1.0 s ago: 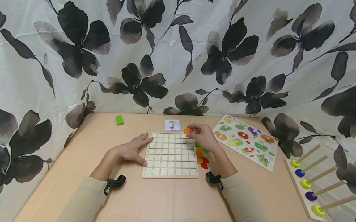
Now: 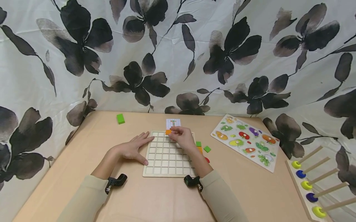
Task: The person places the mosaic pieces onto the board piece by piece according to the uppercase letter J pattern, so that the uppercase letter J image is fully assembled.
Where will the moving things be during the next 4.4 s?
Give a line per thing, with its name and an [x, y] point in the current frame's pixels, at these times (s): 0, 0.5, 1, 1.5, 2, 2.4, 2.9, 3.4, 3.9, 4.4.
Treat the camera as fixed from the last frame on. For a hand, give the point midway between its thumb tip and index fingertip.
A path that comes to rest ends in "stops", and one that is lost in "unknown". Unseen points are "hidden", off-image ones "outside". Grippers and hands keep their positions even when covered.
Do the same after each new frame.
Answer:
orange square tile: [169, 132] [168, 136] [168, 139] stops
right hand: [167, 132] [167, 137] [166, 139] [166, 139] [165, 134] [173, 133] [187, 128] [192, 133] [197, 138] [196, 143]

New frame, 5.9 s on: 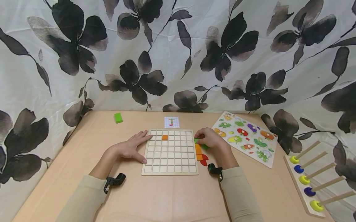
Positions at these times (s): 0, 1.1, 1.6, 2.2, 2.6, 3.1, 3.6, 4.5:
green square tile: [197, 141] [190, 134] [181, 132] [172, 131] [171, 135] [171, 137] stops
right hand: [194, 141] [189, 132] [181, 131] [172, 132] [170, 136] [170, 138] [170, 138] [172, 133]

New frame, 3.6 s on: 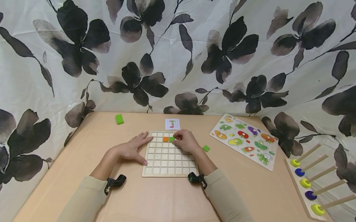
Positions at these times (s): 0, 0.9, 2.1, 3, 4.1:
right hand: [171, 140] [173, 135] [190, 138] [196, 147] [196, 149]

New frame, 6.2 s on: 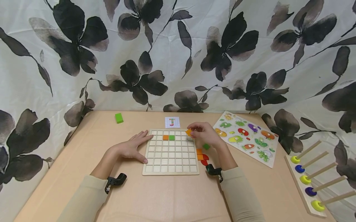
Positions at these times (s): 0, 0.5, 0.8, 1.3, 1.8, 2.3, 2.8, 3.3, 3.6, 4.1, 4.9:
orange square tile: [189, 133] [181, 132] [179, 133] [178, 135] [178, 137] stops
right hand: [188, 131] [180, 132] [178, 133] [177, 134] [177, 137] [177, 138] [177, 138] [177, 137] [177, 135] [180, 133] [193, 135]

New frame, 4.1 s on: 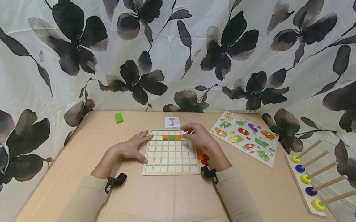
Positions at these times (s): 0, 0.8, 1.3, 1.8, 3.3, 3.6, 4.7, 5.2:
green square tile: hidden [207, 146] [207, 146] [206, 146] [203, 142] [202, 140] [191, 132] [182, 130]
right hand: [180, 133] [193, 134] [198, 139] [203, 146] [201, 141] [201, 138] [191, 131] [182, 131]

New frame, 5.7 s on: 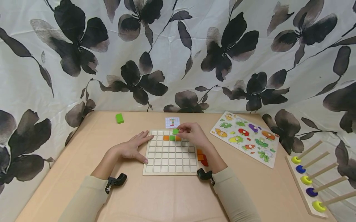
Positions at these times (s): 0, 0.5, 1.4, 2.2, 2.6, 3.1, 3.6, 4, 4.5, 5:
green square tile: [176, 131] [171, 134] [171, 141] [171, 143] [185, 141] [200, 148] [201, 149] [202, 149] [202, 149] hidden
orange square tile: [200, 152] [200, 152] [200, 152] [200, 152] [200, 152] [200, 152] [199, 152] [193, 144] [179, 140] [173, 139]
right hand: [176, 133] [171, 135] [171, 142] [171, 145] [185, 142] [197, 152] [197, 153] [191, 143] [177, 139] [173, 141]

